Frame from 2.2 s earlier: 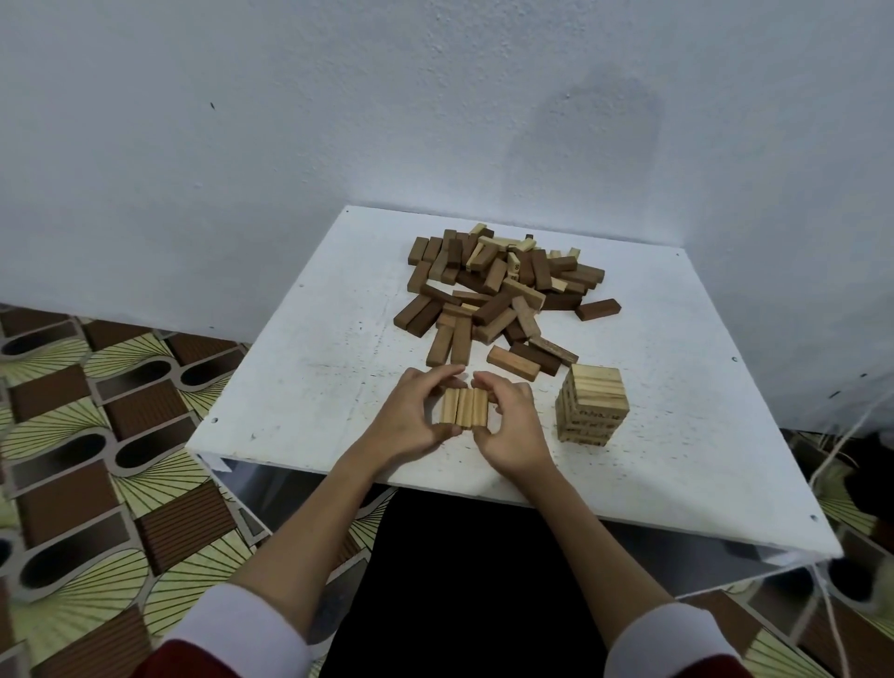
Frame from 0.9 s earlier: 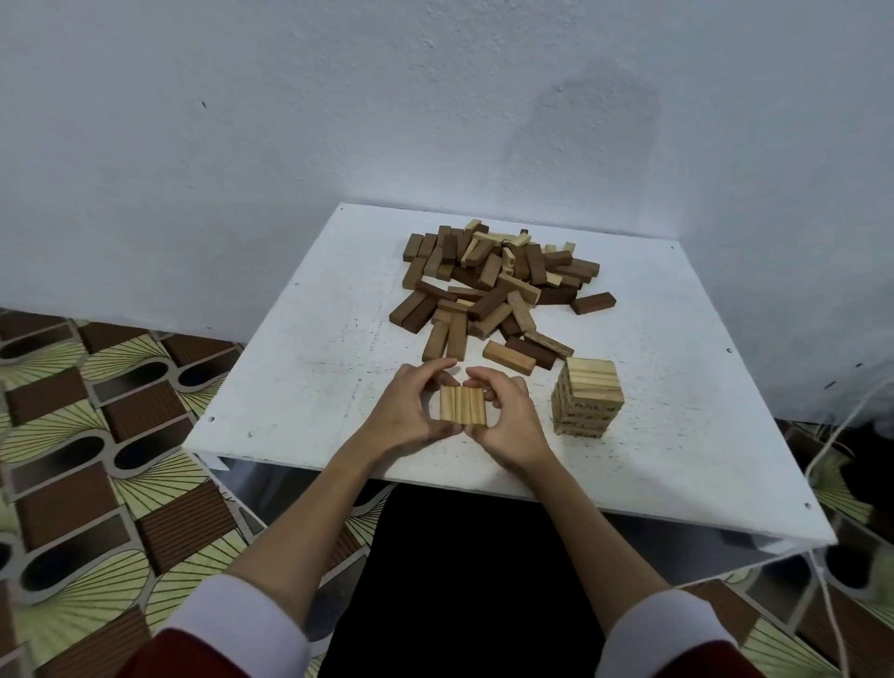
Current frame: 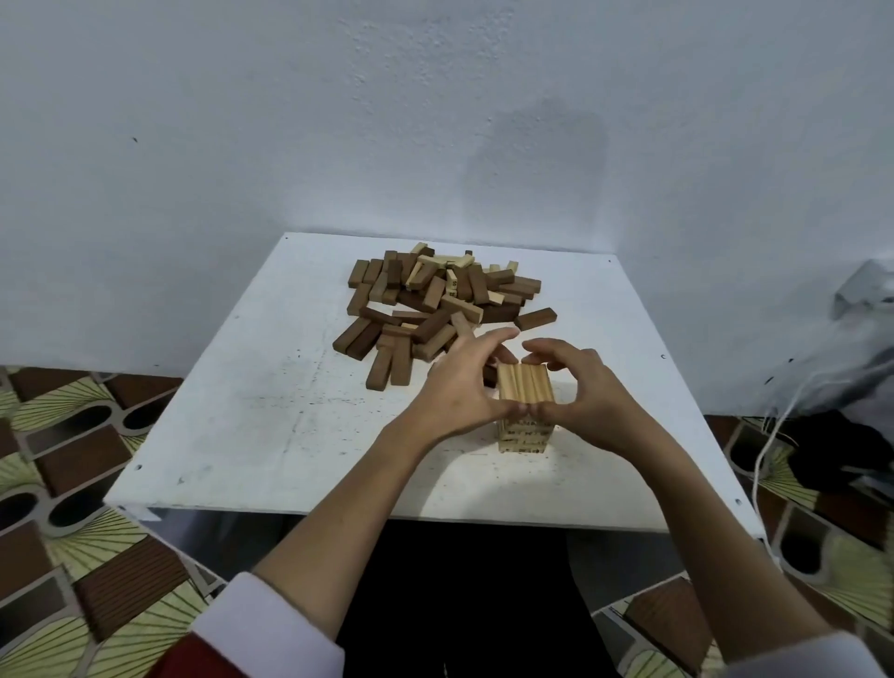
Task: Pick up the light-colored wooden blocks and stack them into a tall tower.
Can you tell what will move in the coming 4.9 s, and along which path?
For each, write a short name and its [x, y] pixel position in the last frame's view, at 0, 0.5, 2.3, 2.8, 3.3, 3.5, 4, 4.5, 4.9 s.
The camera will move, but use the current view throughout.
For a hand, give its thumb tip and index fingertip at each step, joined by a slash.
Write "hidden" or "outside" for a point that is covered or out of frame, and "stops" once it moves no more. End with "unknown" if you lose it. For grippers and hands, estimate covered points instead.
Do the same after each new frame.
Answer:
set of three light wooden blocks: hidden hidden hidden hidden hidden hidden hidden [425, 331] [417, 314]

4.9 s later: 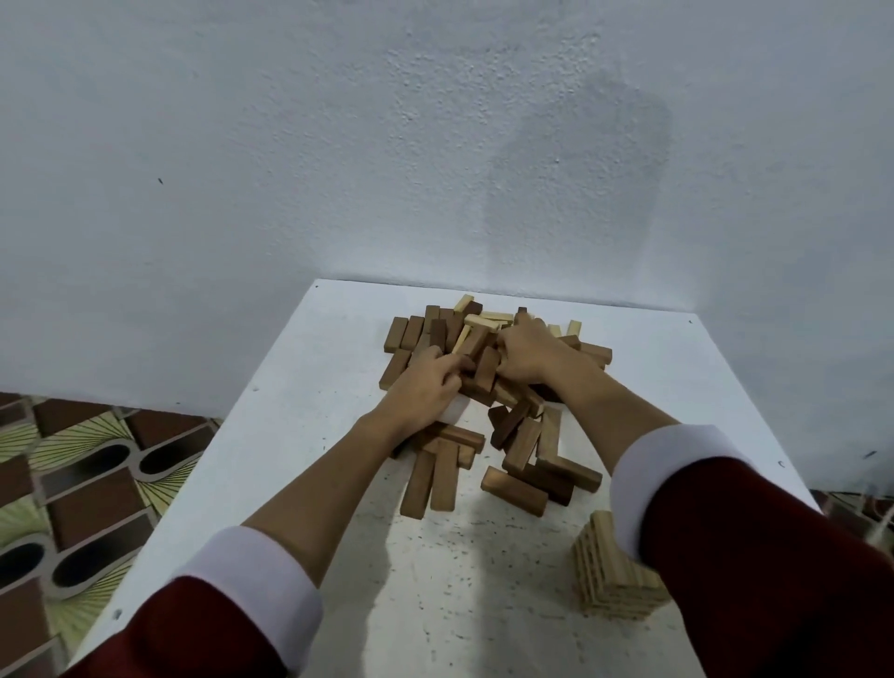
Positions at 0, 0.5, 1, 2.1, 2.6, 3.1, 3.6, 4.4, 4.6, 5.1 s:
set of three light wooden blocks: [466, 399] [455, 374] [442, 380] [446, 530] [456, 552] [460, 555] [457, 558] [451, 563] stops
left hand: [457, 367]/[474, 357] [476, 385]/[466, 348] [449, 384]/[457, 356] [467, 565]/[452, 499] [464, 581]/[460, 500] [456, 588]/[447, 498] [413, 568]/[441, 506] [458, 594]/[449, 494] stops
right hand: [501, 360]/[504, 356] [516, 349]/[506, 331] [524, 361]/[518, 349] [458, 542]/[456, 511] [489, 543]/[471, 517] [489, 552]/[489, 502] [516, 565]/[496, 509] [505, 579]/[487, 491] [490, 576]/[489, 503] [485, 578]/[484, 512]

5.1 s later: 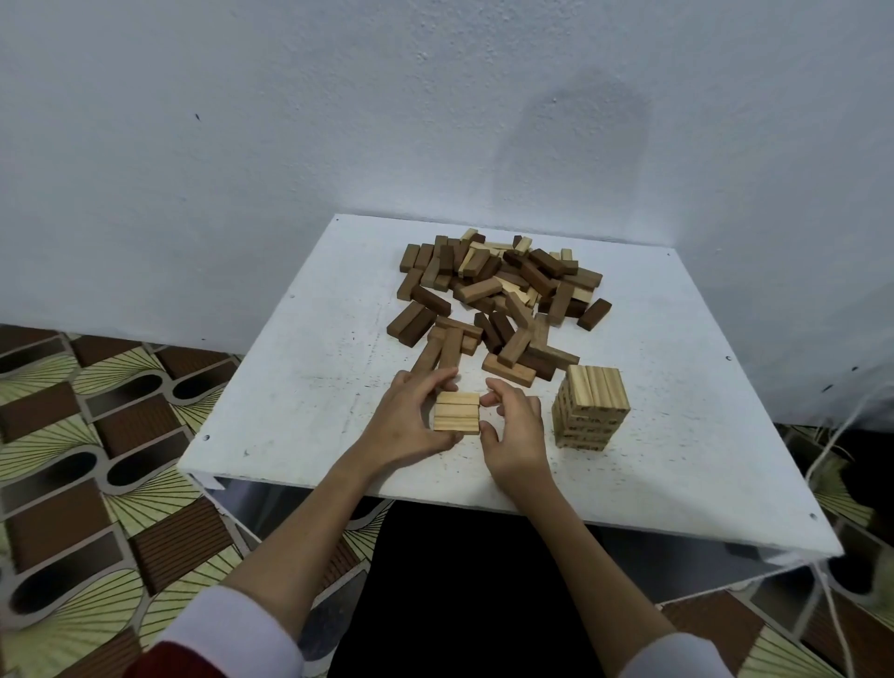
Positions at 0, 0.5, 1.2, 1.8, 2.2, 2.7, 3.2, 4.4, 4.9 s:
set of three light wooden blocks: [457, 412] [457, 412] [457, 413] [456, 412] [452, 408] [513, 366] [603, 383] stops
left hand: [462, 432]/[458, 365] [462, 433]/[457, 366] [461, 432]/[456, 366] [465, 433]/[457, 366] [460, 431]/[454, 369] [515, 392]/[509, 310] [616, 410]/[606, 319] unknown
right hand: [484, 426]/[484, 379] [486, 424]/[483, 379] [488, 424]/[482, 381] [488, 424]/[484, 381] [483, 414]/[480, 377] [521, 389]/[525, 312] [601, 403]/[610, 329] unknown

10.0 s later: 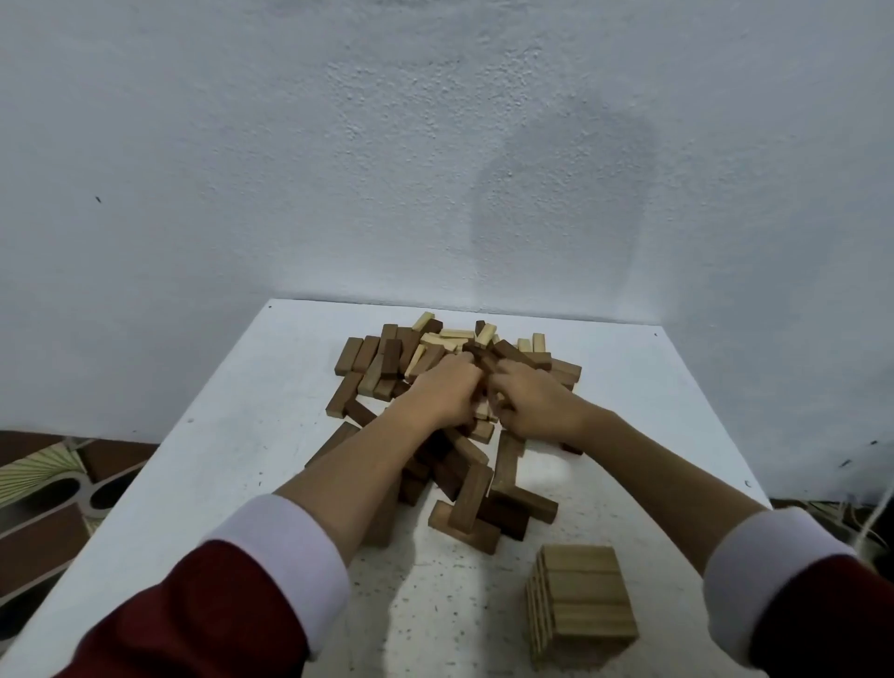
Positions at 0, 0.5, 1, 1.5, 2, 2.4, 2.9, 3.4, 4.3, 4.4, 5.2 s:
set of three light wooden blocks: hidden [467, 375] [487, 372] [379, 557] [401, 591] [398, 593] [402, 598] [414, 597] [408, 606] stops
left hand: [471, 403]/[472, 391] [471, 369]/[476, 367] [478, 376]/[472, 344] [374, 570]/[386, 533] [392, 582]/[405, 554] [336, 576]/[373, 532] [361, 588]/[391, 558] [375, 601]/[383, 541] [405, 653]/[400, 532] [406, 657]/[398, 531] [378, 630]/[376, 538]
right hand: [498, 402]/[488, 401] [487, 400]/[476, 379] [473, 372]/[498, 366] [371, 555]/[388, 541] [400, 585]/[422, 584] [448, 570]/[448, 533] [431, 585]/[434, 567] [460, 593]/[444, 570] [409, 632]/[423, 543] [408, 632]/[422, 542] [415, 636]/[419, 546]

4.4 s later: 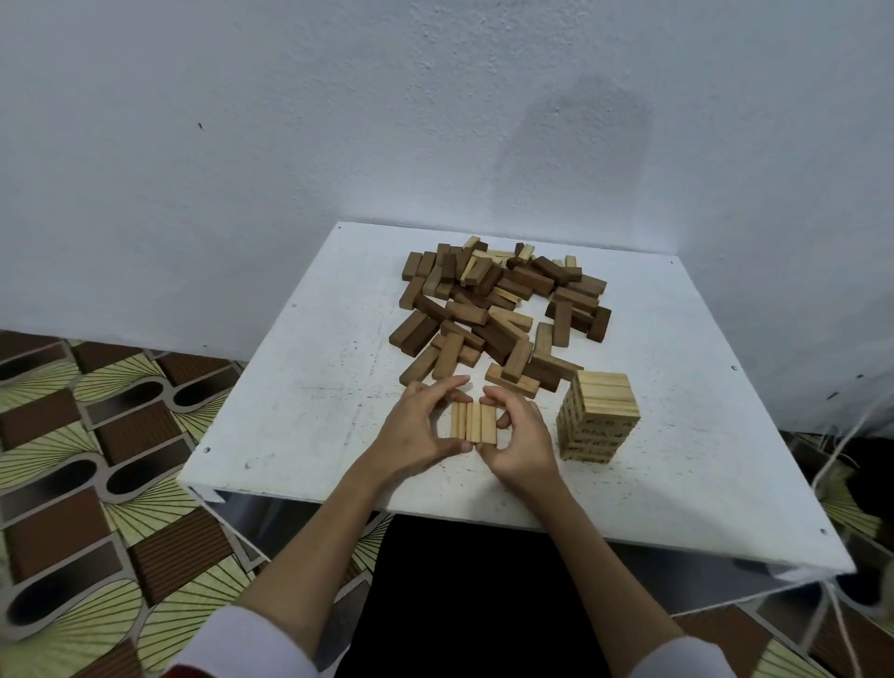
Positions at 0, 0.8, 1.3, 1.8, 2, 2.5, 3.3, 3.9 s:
set of three light wooden blocks: [474, 422] [472, 421] [474, 421] [473, 422] [473, 422] [471, 421] [465, 399] [590, 377]
left hand: [475, 447]/[467, 373] [456, 429]/[454, 372] [458, 443]/[462, 377] [468, 445]/[465, 375] [466, 446]/[464, 375] [465, 444]/[466, 376] [458, 430]/[458, 347] [602, 402]/[603, 318]
right hand: [473, 439]/[483, 383] [479, 440]/[482, 384] [481, 441]/[482, 384] [479, 441]/[480, 385] [478, 440]/[479, 385] [475, 442]/[483, 379] [466, 422]/[472, 344] [608, 403]/[607, 322]

